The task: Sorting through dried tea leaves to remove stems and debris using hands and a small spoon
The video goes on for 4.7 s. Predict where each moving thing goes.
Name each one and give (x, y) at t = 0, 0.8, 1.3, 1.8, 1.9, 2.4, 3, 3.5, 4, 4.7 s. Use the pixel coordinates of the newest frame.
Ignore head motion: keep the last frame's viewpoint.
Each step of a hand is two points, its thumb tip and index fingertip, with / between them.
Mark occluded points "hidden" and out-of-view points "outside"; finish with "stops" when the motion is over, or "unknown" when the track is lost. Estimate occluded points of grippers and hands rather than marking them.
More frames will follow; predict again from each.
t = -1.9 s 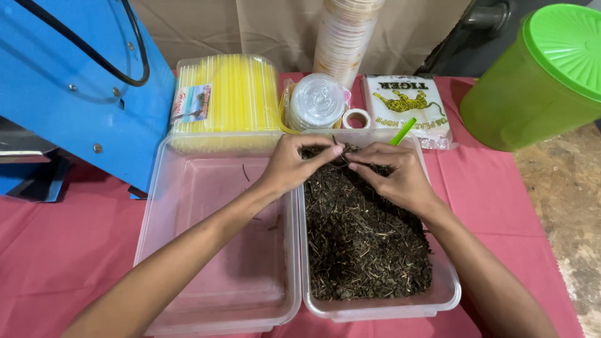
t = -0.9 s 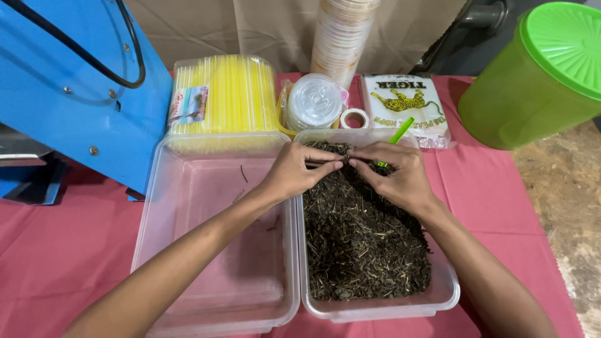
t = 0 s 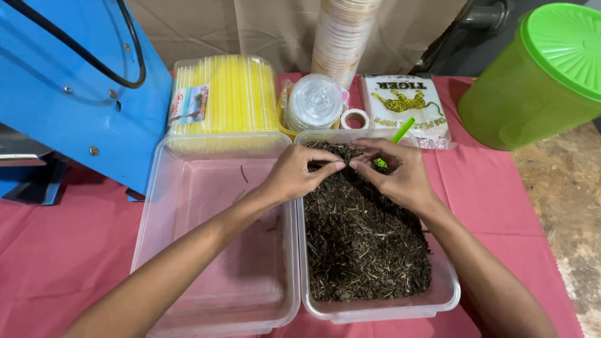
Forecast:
small bunch of thin dark tea stems: (347, 163) (345, 161) (344, 163) (329, 135) (326, 125) (322, 122) (316, 117) (317, 119) (320, 119) (322, 119)
left hand: (339, 163)/(344, 159) (336, 162)/(343, 157) (337, 164)/(344, 160) (329, 141)/(331, 139) (323, 137)/(325, 134) (321, 134)/(323, 134) (316, 128)/(319, 129) (318, 131)/(320, 132) stops
right hand: (352, 166)/(351, 143) (357, 161)/(353, 151) (352, 166)/(347, 150) (347, 171)/(344, 167) (351, 166)/(349, 161) (350, 164)/(340, 151) (325, 164)/(310, 152) (339, 166)/(334, 162) (343, 181)/(333, 167) (333, 168)/(329, 158)

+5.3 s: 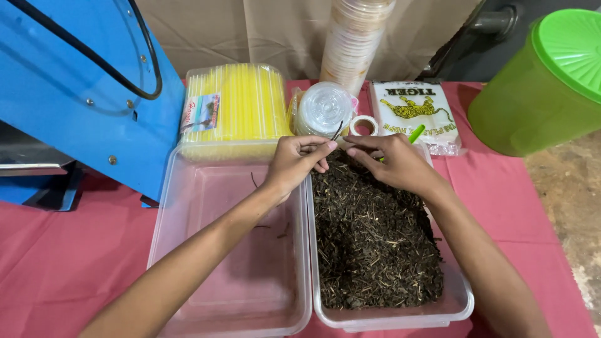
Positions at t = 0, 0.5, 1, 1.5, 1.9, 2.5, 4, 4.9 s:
small bunch of thin dark tea stems: (337, 131) (338, 132) (338, 134) (339, 137) (340, 137) (343, 138) (349, 144) (350, 147)
left hand: (335, 145)/(336, 142) (334, 146)/(336, 143) (334, 148)/(336, 143) (335, 150)/(337, 144) (334, 150)/(335, 144) (336, 151)/(337, 144) (337, 160)/(341, 151) (339, 163)/(345, 157)
right hand: (350, 153)/(340, 139) (352, 169)/(346, 160) (351, 167)/(341, 147) (350, 163)/(347, 155) (353, 159)/(352, 152) (360, 144)/(352, 140) (356, 158)/(353, 141) (351, 161)/(346, 150)

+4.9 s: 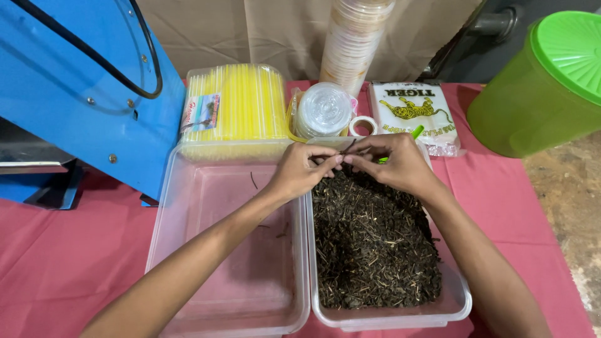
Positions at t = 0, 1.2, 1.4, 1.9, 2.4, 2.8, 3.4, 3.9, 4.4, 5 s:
left hand: (337, 163)/(343, 157) (336, 164)/(341, 158) (339, 163)/(341, 152) (340, 159)/(340, 153) (338, 160)/(339, 152) (338, 160)/(339, 150) (337, 160)/(340, 155) (330, 141)/(330, 143) stops
right hand: (349, 161)/(343, 150) (350, 163)/(344, 156) (352, 157)/(348, 151) (353, 157)/(350, 151) (352, 159)/(347, 153) (352, 160)/(344, 155) (350, 157)/(343, 151) (344, 164)/(330, 156) (352, 160)/(347, 153) (347, 160)/(342, 154)

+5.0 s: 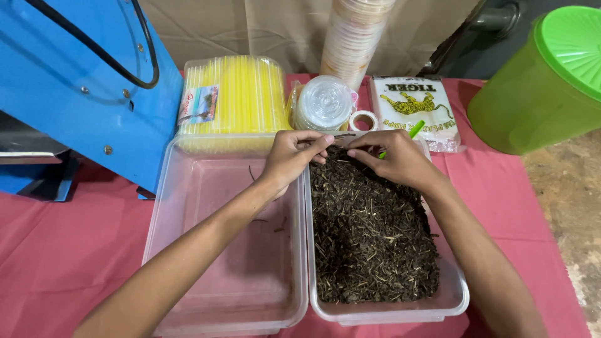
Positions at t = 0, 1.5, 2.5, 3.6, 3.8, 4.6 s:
small bunch of thin dark tea stems: (342, 135) (342, 139) (339, 141) (344, 154) (345, 156) (303, 166)
left hand: (332, 137)/(333, 139) (332, 142)/(333, 140) (331, 143)/(332, 141) (336, 161)/(341, 155) (343, 163)/(343, 150) (303, 171)/(303, 165)
right hand: (348, 154)/(343, 148) (349, 158)/(346, 153) (344, 166)/(342, 158) (351, 163)/(345, 156) (350, 162)/(347, 153) (311, 173)/(301, 161)

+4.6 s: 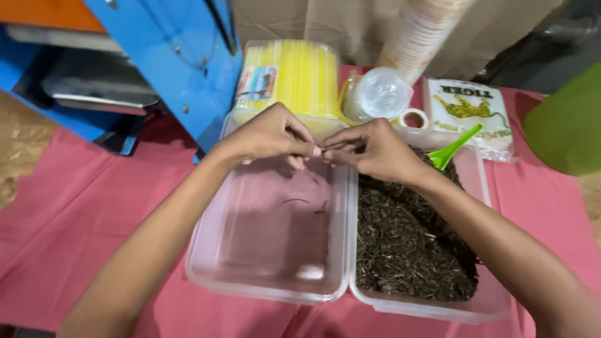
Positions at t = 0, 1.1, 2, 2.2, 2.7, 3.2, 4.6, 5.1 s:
small green plastic spoon: hidden hidden (409, 133) (418, 129) (419, 137) (395, 140) (408, 145) (416, 172)
small bunch of thin dark tea stems: (320, 151) hidden hidden hidden hidden (240, 194) stops
left hand: (321, 155)/(320, 150) (343, 161)/(344, 157) (340, 152)/(354, 149) (325, 175)/(331, 164) (341, 177)/(343, 178) (358, 157)/(369, 158) (360, 161)/(365, 168) (359, 161)/(365, 172)
right hand: (328, 158)/(319, 146) (378, 139)/(381, 142) (408, 128)/(414, 113) (423, 118)/(426, 114) (418, 122)/(420, 118) (389, 141)/(389, 139) (395, 136)/(385, 128) (421, 190)/(390, 165)

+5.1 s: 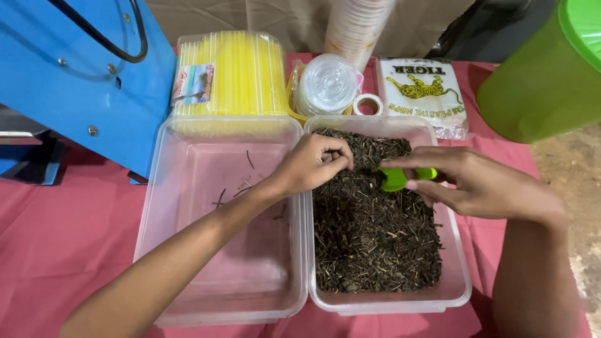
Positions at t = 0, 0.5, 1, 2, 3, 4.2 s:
small green plastic spoon: (406, 176) (408, 260) (380, 222) (399, 229) (375, 190) (423, 200)
left hand: (347, 161)/(354, 172) (359, 149)/(340, 179) (321, 150)/(334, 106) (321, 145)/(328, 137) (338, 155)/(350, 162) (349, 160)/(354, 164)
right hand: (412, 193)/(379, 165) (405, 273)/(388, 276) (376, 218)/(365, 227) (399, 228)/(369, 225) (383, 190)/(371, 193) (433, 216)/(417, 209)

